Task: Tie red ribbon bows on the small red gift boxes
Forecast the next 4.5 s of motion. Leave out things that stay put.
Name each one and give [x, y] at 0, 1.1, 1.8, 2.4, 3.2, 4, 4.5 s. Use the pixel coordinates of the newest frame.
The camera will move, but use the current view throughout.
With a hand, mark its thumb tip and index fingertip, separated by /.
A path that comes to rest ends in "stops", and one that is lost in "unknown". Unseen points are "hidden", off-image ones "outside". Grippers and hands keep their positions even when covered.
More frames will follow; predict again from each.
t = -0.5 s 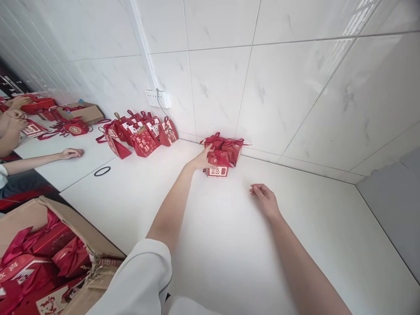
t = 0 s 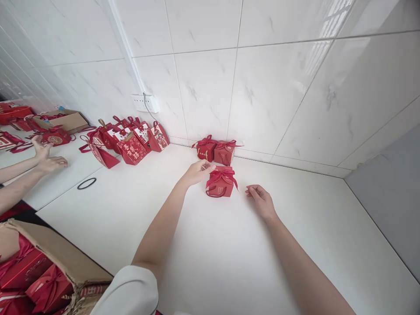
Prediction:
small red gift box with ribbon bow and cord handle: [220, 183] [222, 183] [224, 189] [224, 192] [224, 194] [222, 200] [217, 185]
left hand: [214, 168]/[213, 169] [217, 173]/[213, 179] [221, 178]/[214, 187] [220, 181]/[217, 186] [219, 187]/[208, 185] [225, 193]/[224, 194] [217, 171]/[216, 174]
right hand: [252, 188]/[248, 189] [236, 171]/[239, 180] [224, 197]/[216, 195] [235, 200]/[237, 203] [241, 204]/[242, 207] [238, 190]/[250, 198] [238, 179]/[245, 190]

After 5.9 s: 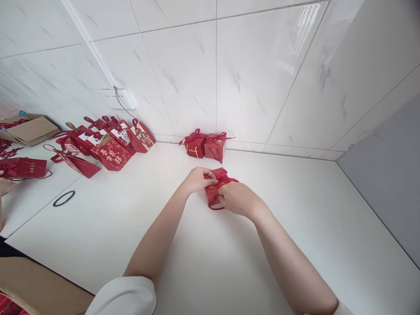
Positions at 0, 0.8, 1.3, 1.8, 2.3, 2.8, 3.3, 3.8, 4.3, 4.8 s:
small red gift box with ribbon bow and cord handle: [217, 189] [219, 197] stops
left hand: [219, 182]/[216, 182] [217, 182]/[217, 180] [210, 192]/[207, 190] [221, 193]/[219, 189] [222, 193]/[218, 192] [217, 185]/[216, 183] [221, 193]/[218, 192] [220, 193]/[218, 193] [210, 180]/[199, 191] [215, 190]/[206, 197]
right hand: [225, 195]/[225, 204] [230, 187]/[239, 199] [229, 184]/[231, 190] [228, 179]/[232, 193] [227, 185]/[228, 192] [231, 178]/[235, 186] [233, 197]/[243, 198] [236, 198]/[243, 200] [233, 171]/[239, 186] [227, 179]/[235, 191]

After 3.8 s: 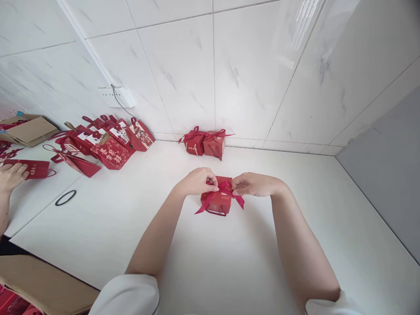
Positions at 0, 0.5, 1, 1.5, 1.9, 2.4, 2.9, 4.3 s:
small red gift box with ribbon bow and cord handle: [217, 196] [217, 195] [218, 195] [219, 194] [218, 194] [216, 188] [218, 179] [222, 176]
left hand: [220, 189]/[217, 190] [210, 176]/[199, 187] [215, 186]/[206, 193] [215, 183]/[208, 189] [216, 182]/[208, 189] [214, 175]/[206, 181] [213, 165]/[213, 169] [215, 166]/[218, 169]
right hand: [235, 194]/[243, 195] [232, 167]/[238, 182] [226, 176]/[234, 187] [228, 171]/[233, 183] [225, 171]/[233, 187] [224, 172]/[233, 179] [228, 164]/[235, 173] [232, 164]/[240, 172]

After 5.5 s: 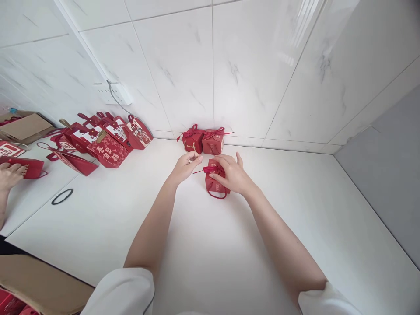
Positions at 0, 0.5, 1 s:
left hand: [203, 157]/[200, 163] [219, 171]/[220, 167] [216, 170]/[219, 170]
right hand: [214, 173]/[212, 162] [226, 163]/[223, 166] [226, 175]/[224, 176]

